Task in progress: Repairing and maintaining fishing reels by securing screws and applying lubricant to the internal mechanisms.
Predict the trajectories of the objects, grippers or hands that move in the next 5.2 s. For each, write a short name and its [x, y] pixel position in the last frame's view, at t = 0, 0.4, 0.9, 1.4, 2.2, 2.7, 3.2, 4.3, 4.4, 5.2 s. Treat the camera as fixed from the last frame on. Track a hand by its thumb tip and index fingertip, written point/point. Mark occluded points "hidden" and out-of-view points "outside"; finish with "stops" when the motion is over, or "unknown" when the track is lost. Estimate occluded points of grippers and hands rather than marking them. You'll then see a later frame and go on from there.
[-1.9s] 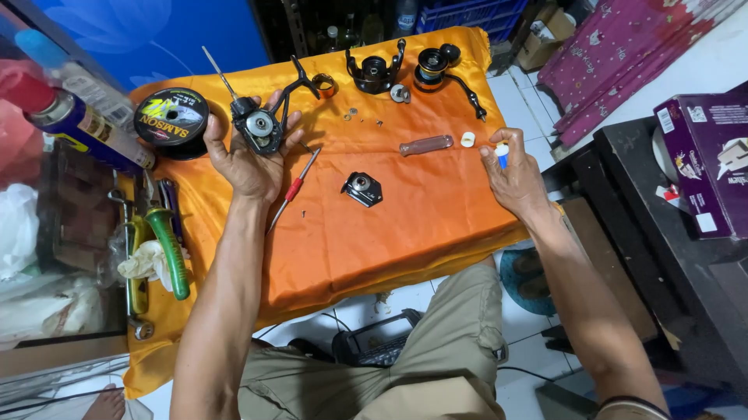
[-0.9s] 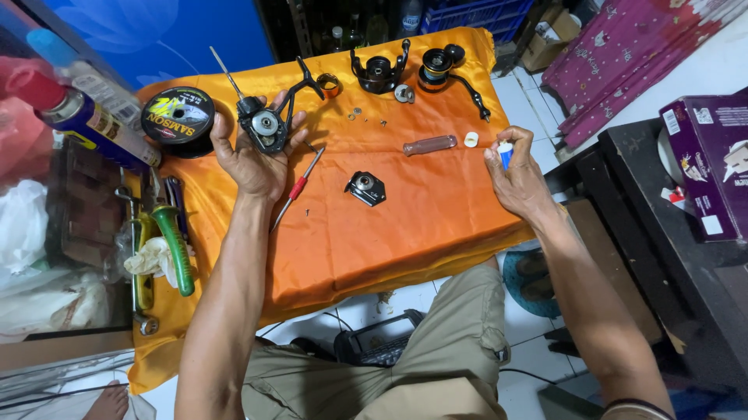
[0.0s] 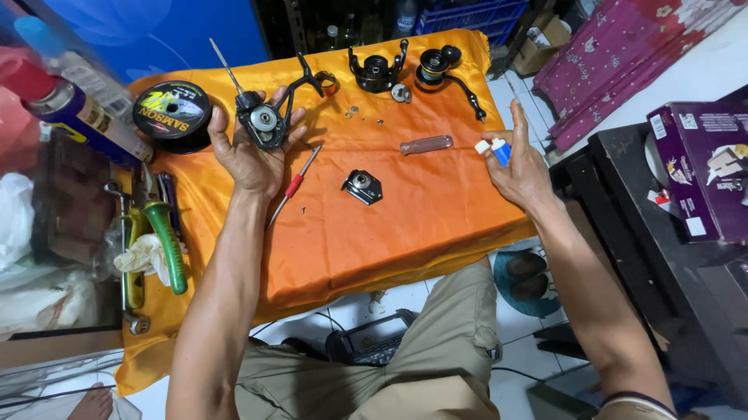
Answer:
black fishing reel body with shaft: [262, 120] [263, 122] [261, 122] [272, 123] [290, 126] stops
blue and white grease tube: [503, 153] [500, 161] [490, 160] [501, 169] stops
left hand: [216, 114]/[263, 92] [216, 115]/[264, 94] [207, 115]/[260, 93] [204, 117]/[275, 92] [233, 118]/[289, 100] [237, 117]/[290, 96] [245, 116]/[288, 98] [242, 115]/[292, 98] [243, 115]/[291, 98] [222, 119]/[292, 92]
right hand: [491, 157]/[515, 101] [485, 163]/[537, 106] [457, 161]/[493, 108] [292, 139]/[276, 104] [308, 145]/[289, 109] [309, 144]/[289, 109] [307, 144]/[288, 114] [311, 142]/[288, 122] [312, 142]/[292, 126] [310, 149]/[291, 108]

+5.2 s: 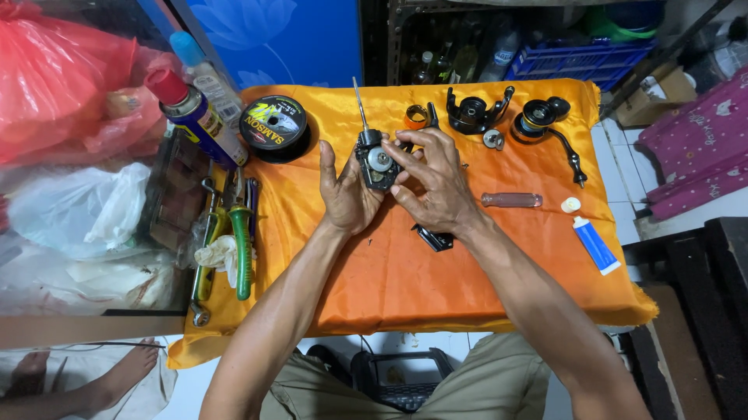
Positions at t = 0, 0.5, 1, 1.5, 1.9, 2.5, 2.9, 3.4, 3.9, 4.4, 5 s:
left hand: [318, 144]/[388, 128] [318, 142]/[386, 129] [312, 142]/[377, 123] [308, 143]/[377, 125] [299, 142]/[379, 124] [287, 142]/[380, 118] [294, 138]/[383, 122] [303, 141]/[388, 128] [300, 144]/[384, 131] [295, 145]/[385, 130] [293, 144]/[388, 126]
right hand: [393, 187]/[385, 144] [392, 189]/[380, 148] [387, 192]/[376, 159] [384, 195]/[372, 164] [389, 194]/[375, 163] [372, 204]/[357, 179] [372, 199]/[357, 183] [374, 194]/[361, 181] [373, 192]/[369, 177] [373, 191]/[369, 177] [374, 192]/[362, 178]

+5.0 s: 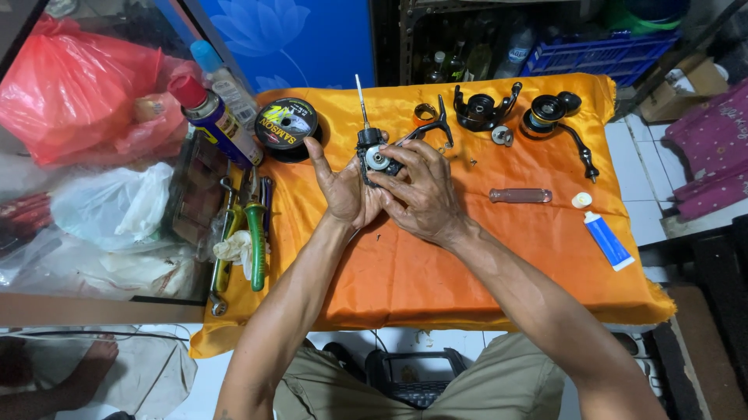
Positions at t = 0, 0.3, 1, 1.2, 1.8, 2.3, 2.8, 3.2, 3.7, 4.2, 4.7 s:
black reel side cover: [443, 239] [443, 239] [443, 239] [443, 239] [443, 239] [443, 239] [443, 239] [443, 239] [436, 235] [439, 242] [428, 235]
left hand: [302, 142]/[392, 123] [305, 144]/[391, 126] [300, 142]/[388, 123] [302, 143]/[388, 129] [295, 146]/[381, 134] [293, 146]/[382, 138] [292, 150]/[378, 133] [333, 136]/[374, 134] [340, 141]/[373, 132] [346, 142]/[379, 135] [348, 142]/[382, 137]
right hand: [380, 187]/[368, 174] [377, 187]/[368, 174] [390, 187]/[386, 165] [380, 196]/[372, 174] [383, 193]/[375, 176] [385, 194]/[382, 168] [390, 183]/[395, 141] [437, 144]/[441, 110] [440, 224]/[431, 209] [430, 218]/[436, 217] [432, 206]/[434, 204]

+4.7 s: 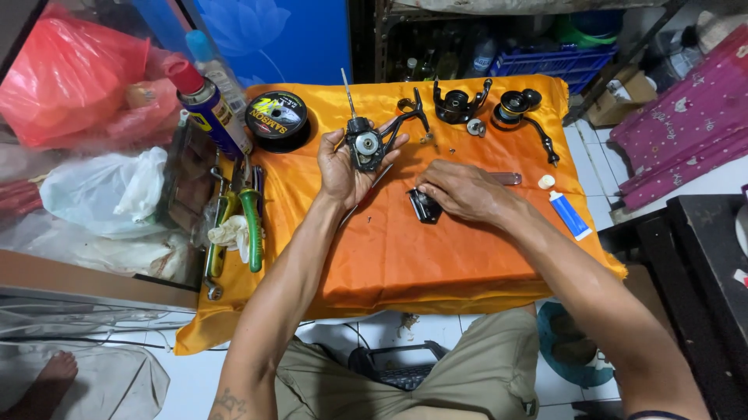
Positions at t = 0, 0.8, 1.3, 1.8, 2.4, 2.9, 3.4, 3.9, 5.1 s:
black reel side cover: [424, 205] [357, 157] [358, 157] [361, 159] [366, 151] [367, 151] [369, 152] [364, 149] [378, 137]
left hand: [341, 130]/[373, 126] [349, 135]/[377, 133] [350, 135]/[374, 134] [373, 151]/[385, 138] [364, 146]/[382, 132] [354, 139]/[380, 132] [352, 142]/[383, 130] [367, 134]/[379, 115] [369, 127]/[375, 134]
right hand: [421, 188]/[422, 187] [373, 138]/[369, 132] [371, 152]/[371, 130] [377, 144]/[369, 135] [368, 173]/[367, 133] [368, 179]/[368, 130] [368, 178]/[367, 132] [373, 180]/[401, 125] [377, 136]/[378, 137]

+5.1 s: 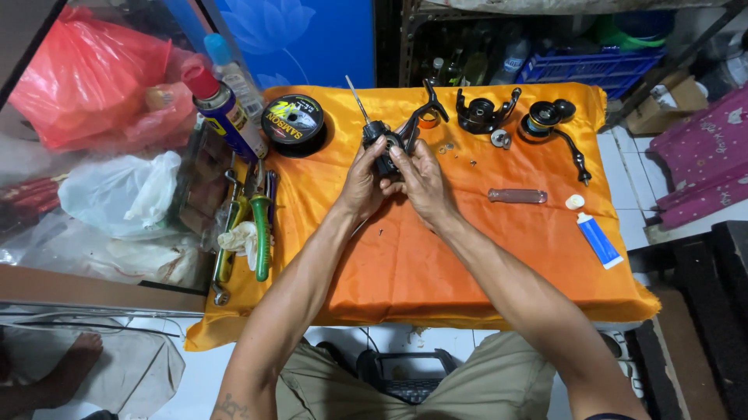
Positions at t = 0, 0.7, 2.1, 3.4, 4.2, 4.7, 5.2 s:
black fishing reel body with shaft: [383, 150] [389, 149] [351, 138] [364, 141] [364, 140] stops
black reel side cover: [388, 155] [393, 153] [355, 142] [368, 144] [368, 143] [374, 143] [375, 145]
red-grip screwdriver shaft: hidden hidden [376, 212] [449, 143] [410, 192] [403, 196] [403, 196]
left hand: [383, 137]/[389, 144] [386, 139]/[394, 130] [319, 133]/[356, 114] [338, 125]/[372, 111] [340, 126]/[369, 115] [346, 125]/[371, 115] [355, 128]/[372, 115]
right hand: [391, 147]/[392, 147] [393, 157]/[394, 144] [374, 217]/[369, 206] [443, 153]/[438, 134] [404, 203]/[396, 187] [405, 187]/[409, 161] [373, 169]/[372, 128]

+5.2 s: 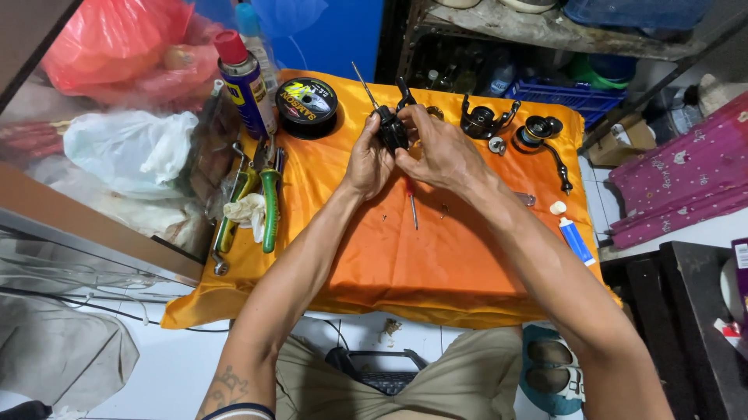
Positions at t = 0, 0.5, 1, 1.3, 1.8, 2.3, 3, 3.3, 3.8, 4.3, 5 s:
black fishing reel body with shaft: [392, 129] [397, 133] [391, 133] [375, 133] [373, 129] [369, 128] stops
black reel side cover: [396, 133] [401, 136] [397, 137] [380, 135] [375, 132] [372, 135] stops
red-grip screwdriver shaft: [411, 190] [411, 190] [411, 190] [411, 190] [411, 190] [411, 190] [411, 190] [411, 190] [410, 183] [435, 145] [424, 159]
left hand: [377, 115]/[393, 106] [389, 120]/[403, 111] [374, 118]/[397, 112] [338, 107]/[378, 114] [341, 105]/[380, 113] [376, 125]/[376, 109] [351, 109]/[367, 112] [347, 113]/[361, 115] [347, 113]/[360, 114] [339, 110]/[363, 109] [338, 115]/[367, 108]
right hand: [395, 154]/[399, 115] [399, 151]/[399, 109] [392, 153]/[401, 99] [399, 144]/[406, 108] [539, 126]/[544, 113] [416, 208]/[415, 196] [381, 163]/[389, 135] [379, 177]/[384, 157] [410, 186]/[416, 176] [435, 151]/[433, 134] [426, 165]/[424, 156]

